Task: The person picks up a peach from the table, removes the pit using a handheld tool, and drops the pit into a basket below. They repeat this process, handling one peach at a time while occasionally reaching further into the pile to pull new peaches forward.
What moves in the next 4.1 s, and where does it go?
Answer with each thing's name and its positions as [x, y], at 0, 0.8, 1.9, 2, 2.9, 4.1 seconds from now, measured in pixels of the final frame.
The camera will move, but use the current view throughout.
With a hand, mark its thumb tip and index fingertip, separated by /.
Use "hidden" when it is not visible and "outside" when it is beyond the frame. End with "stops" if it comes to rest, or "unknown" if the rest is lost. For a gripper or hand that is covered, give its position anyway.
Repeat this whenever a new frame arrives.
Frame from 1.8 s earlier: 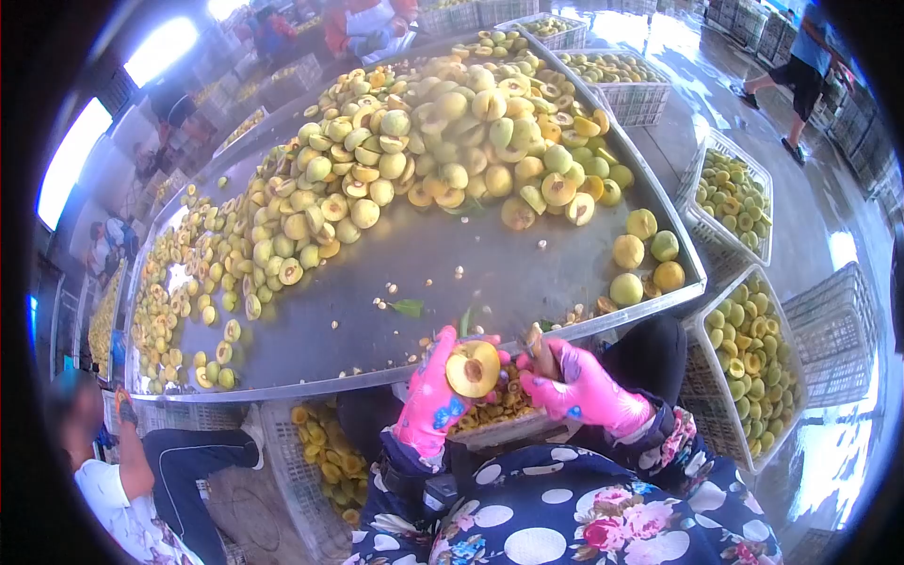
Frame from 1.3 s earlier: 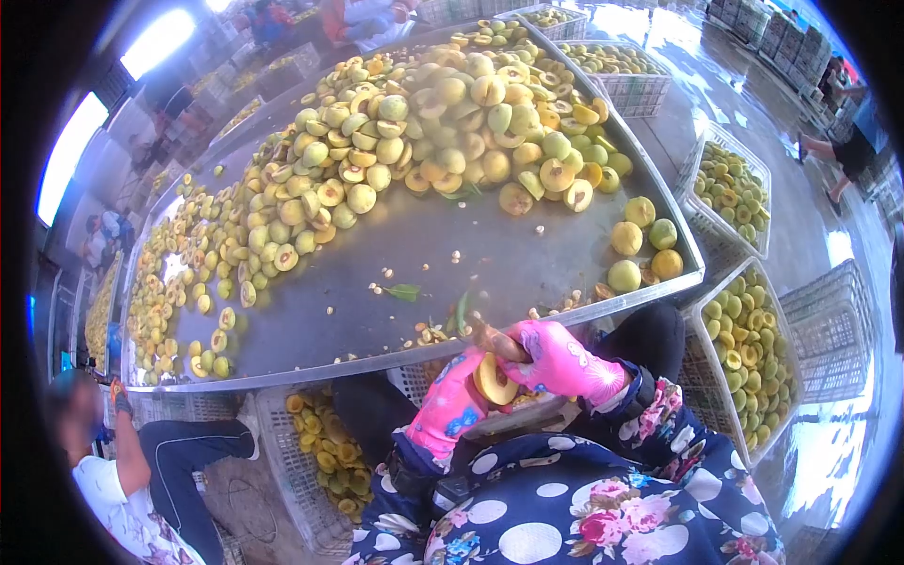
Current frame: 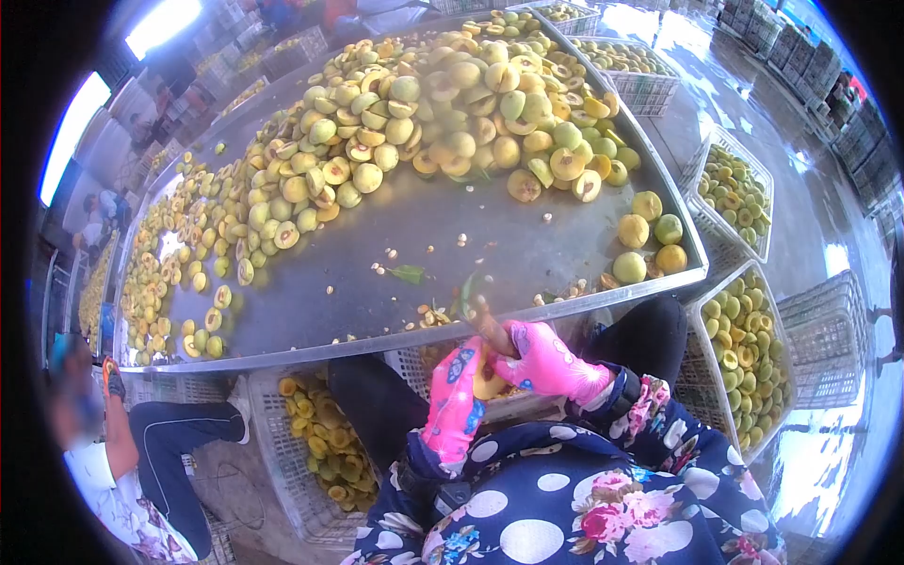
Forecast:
wooden-handled pitting tool: [490, 329] [499, 374] [492, 369] [491, 372] [490, 375] [494, 391]
yellow peach half: [487, 376] [468, 365] [475, 364] [478, 365] [475, 372] [343, 373]
left hand: [481, 354]/[487, 338] [445, 338]/[472, 325] [459, 336]/[468, 329] [462, 334]/[468, 331] [470, 342]/[475, 339] [312, 361]/[322, 345]
right hand: [489, 363]/[492, 355] [506, 399]/[515, 384] [500, 391]/[508, 383] [501, 394]/[510, 385] [500, 400]/[504, 403] [499, 411]/[501, 418]

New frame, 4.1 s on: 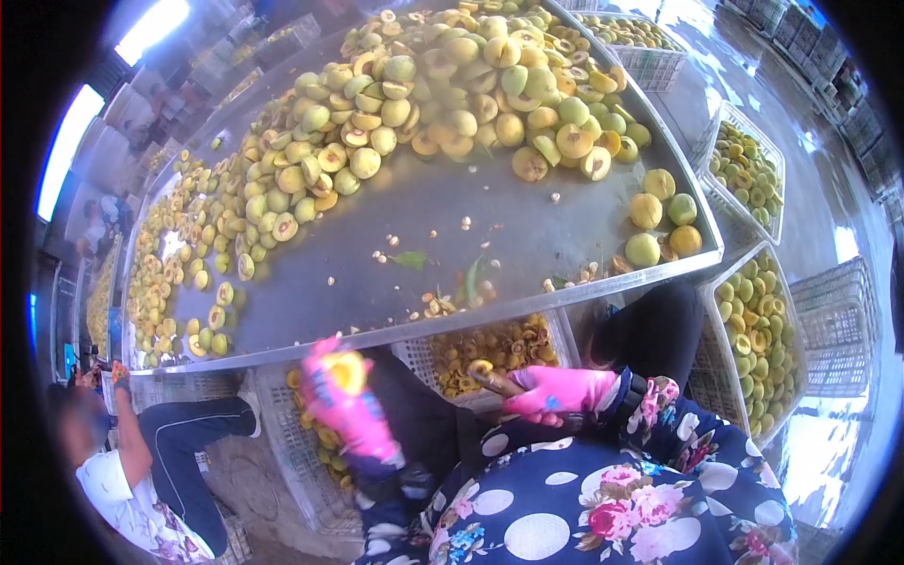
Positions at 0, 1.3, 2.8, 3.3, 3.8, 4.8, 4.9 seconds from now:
wooden-handled pitting tool: [503, 384] [537, 358] [520, 350] [521, 345] [516, 358] [520, 384] [519, 378]
yellow peach half: hidden [469, 184] [488, 334] [483, 344] [491, 352] hidden hidden
left hand: [312, 361]/[322, 343] [475, 181]/[482, 178] [465, 304]/[495, 302] [458, 308]/[490, 297] [476, 312]/[504, 315] [318, 370]/[304, 368] [332, 350]/[313, 337]
right hand: [508, 406]/[511, 412] [542, 378]/[544, 380] [515, 371]/[525, 349] [526, 374]/[537, 356] [529, 383]/[537, 364] [521, 402]/[530, 404] [521, 401]/[531, 402]

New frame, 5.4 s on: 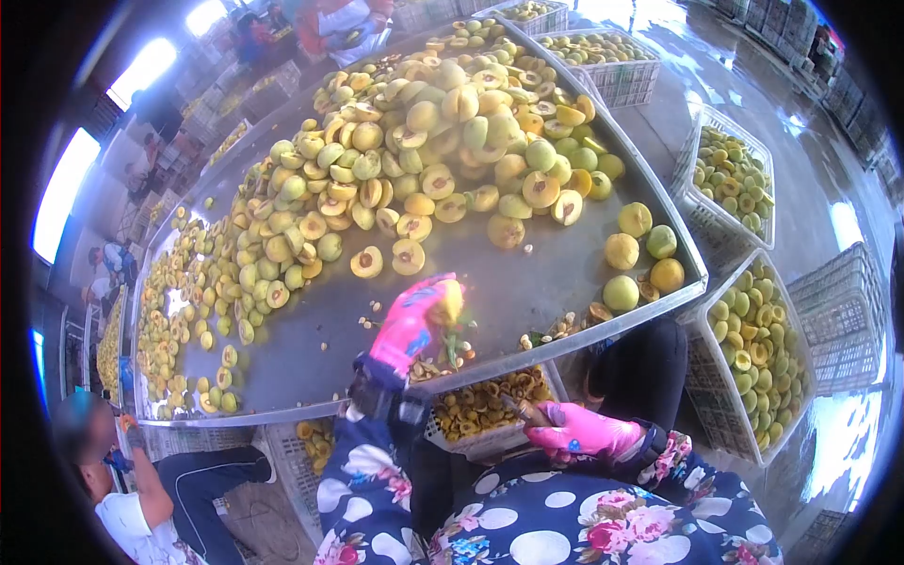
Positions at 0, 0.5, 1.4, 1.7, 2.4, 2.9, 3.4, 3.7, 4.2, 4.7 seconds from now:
wooden-handled pitting tool: [531, 412] [501, 406] [525, 336] [531, 370] [495, 396] [472, 435] [472, 426] [474, 422] [471, 415] [489, 417]
pale yellow-green peach half: [446, 301] [446, 378] [436, 387] [424, 391] [456, 406] [434, 420] [443, 422] [450, 418] [447, 413] [460, 407]
green peach leaves: [449, 336] [453, 413] [489, 345] [507, 335] stops
left hand: [447, 293]/[457, 283] [411, 371]/[441, 346] [404, 393]/[415, 361] [381, 393]/[408, 367] [420, 403]/[452, 390] [393, 404]/[431, 386] [409, 408]/[435, 388] [422, 401]/[435, 385] [431, 402]/[432, 386] [470, 399]/[461, 394]
right hand: [530, 433]/[537, 437] [490, 435]/[492, 418] [510, 359]/[514, 348] [516, 396]/[520, 378] [478, 423]/[480, 407] [479, 460]/[484, 436] [478, 452]/[490, 434] [484, 444]/[494, 432] [482, 435]/[489, 422] [507, 440]/[507, 427]

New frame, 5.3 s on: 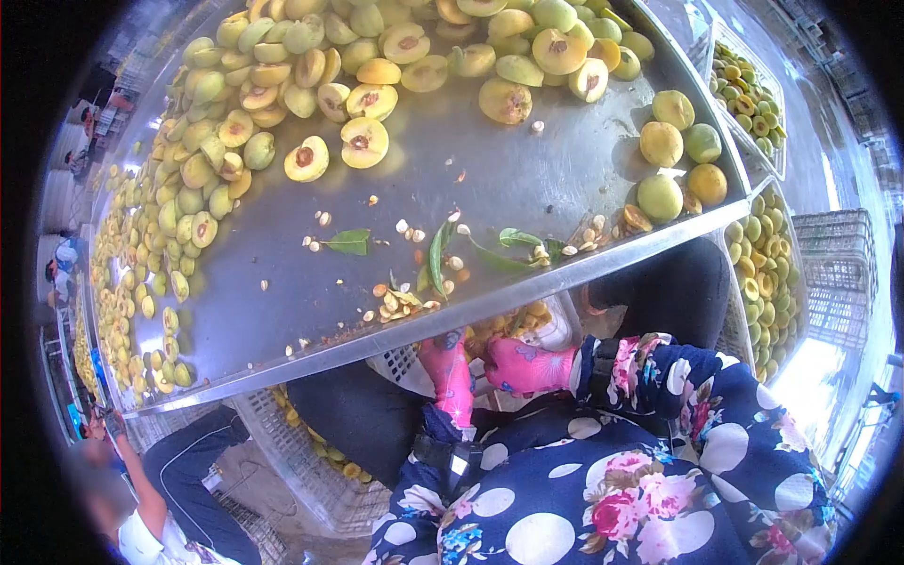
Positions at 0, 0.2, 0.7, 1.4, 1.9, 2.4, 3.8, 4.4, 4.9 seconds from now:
wooden-handled pitting tool: [479, 347] [480, 348] [482, 353] [480, 340] [479, 344] [477, 345] hidden hidden [636, 310]
orange-yellow peach half: [558, 49] [558, 49] [558, 49] [558, 49] [558, 49] [558, 49] [558, 49] [570, 59] [549, 169]
round yellow peach: [661, 143] [661, 143] [661, 143] [661, 143] [661, 143] [661, 143] [678, 158] [659, 141] [659, 141]
left hand: [460, 320]/[442, 310] [464, 320]/[447, 310] [460, 320]/[445, 312] [438, 324]/[438, 315] [451, 324]/[444, 316] [449, 322]/[444, 314] [719, 174]/[727, 130] [582, 56]/[553, 25] [566, 171]/[542, 129]
right hand: [487, 372]/[497, 370] [491, 379]/[502, 384] [483, 380]/[479, 384] [474, 363]/[477, 356] [493, 371]/[491, 364] [490, 378]/[503, 383] [498, 371]/[494, 357] [497, 376]/[497, 367] [623, 336]/[602, 323]

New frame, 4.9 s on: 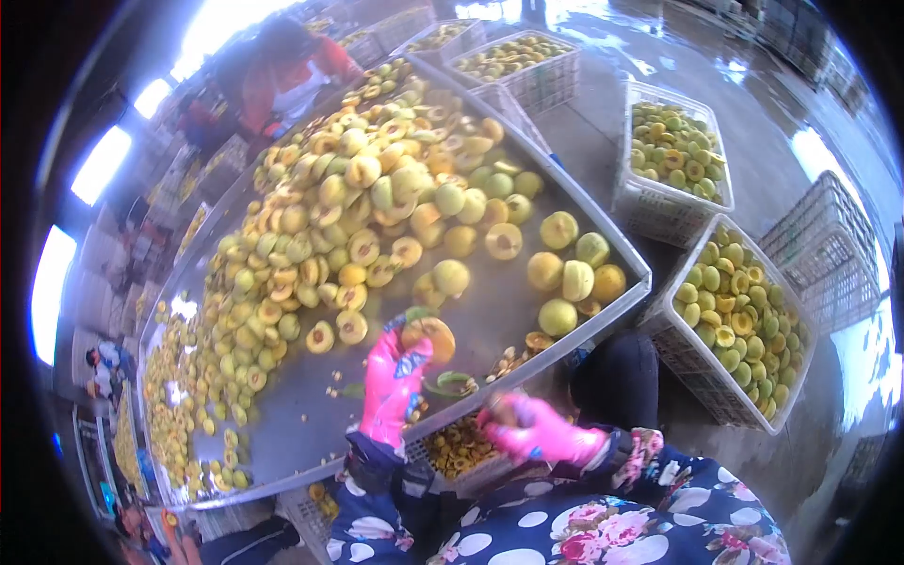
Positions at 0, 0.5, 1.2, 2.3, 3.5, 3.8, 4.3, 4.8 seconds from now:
wooden-handled pitting tool: [504, 412] [460, 434] [452, 430] [441, 473] [448, 459] [439, 469] [426, 502] [451, 474]
orange-yellow peach half: [428, 340] [440, 444] [432, 456] [411, 470] [413, 460] [411, 463] [426, 478] [306, 519]
left hand: [431, 342]/[421, 317] [418, 437]/[428, 418] [385, 463]/[383, 444] [376, 457]/[398, 440] [412, 445]/[411, 440] [411, 446]/[407, 441] [410, 467]/[413, 452] [280, 509]/[281, 503]
right hand: [488, 430]/[483, 424] [451, 471]/[451, 421] [436, 464]/[432, 436] [447, 493]/[448, 471] [453, 471]/[457, 474] [438, 471]/[428, 484] [439, 518]/[464, 516] [461, 497]/[469, 495]

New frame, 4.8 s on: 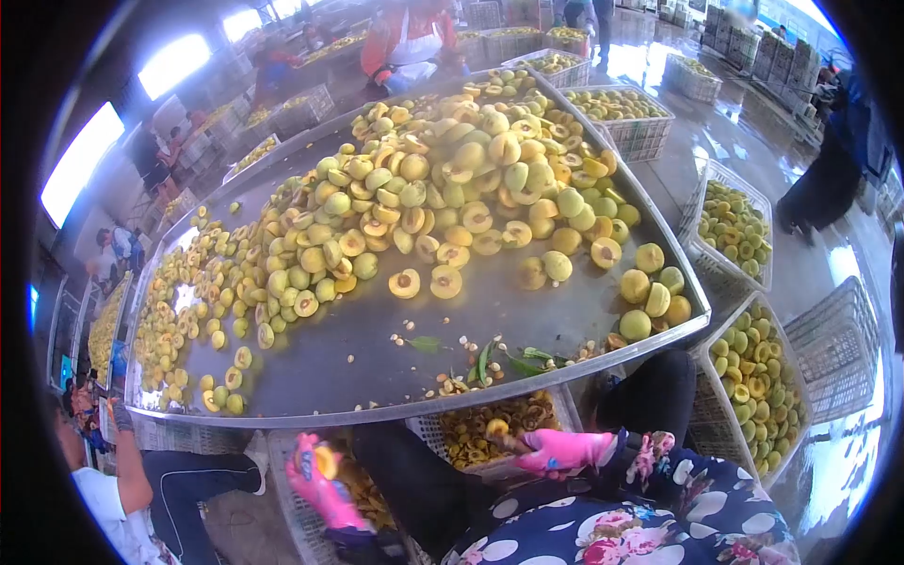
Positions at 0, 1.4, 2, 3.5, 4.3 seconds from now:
wooden-handled pitting tool: [513, 444] [510, 415] [513, 426] [499, 450] [525, 436]
yellow peach half: [404, 284] [479, 406] [493, 414] [489, 421] hidden
left hand: [304, 441]/[302, 436] [454, 382]/[482, 367] [482, 389]/[502, 381] [470, 406]/[481, 397] [448, 247]/[436, 250]
right hand: [519, 467]/[522, 468] [511, 441]/[516, 434] [515, 451]/[516, 446] [511, 470]/[530, 479] [530, 452]/[542, 446]

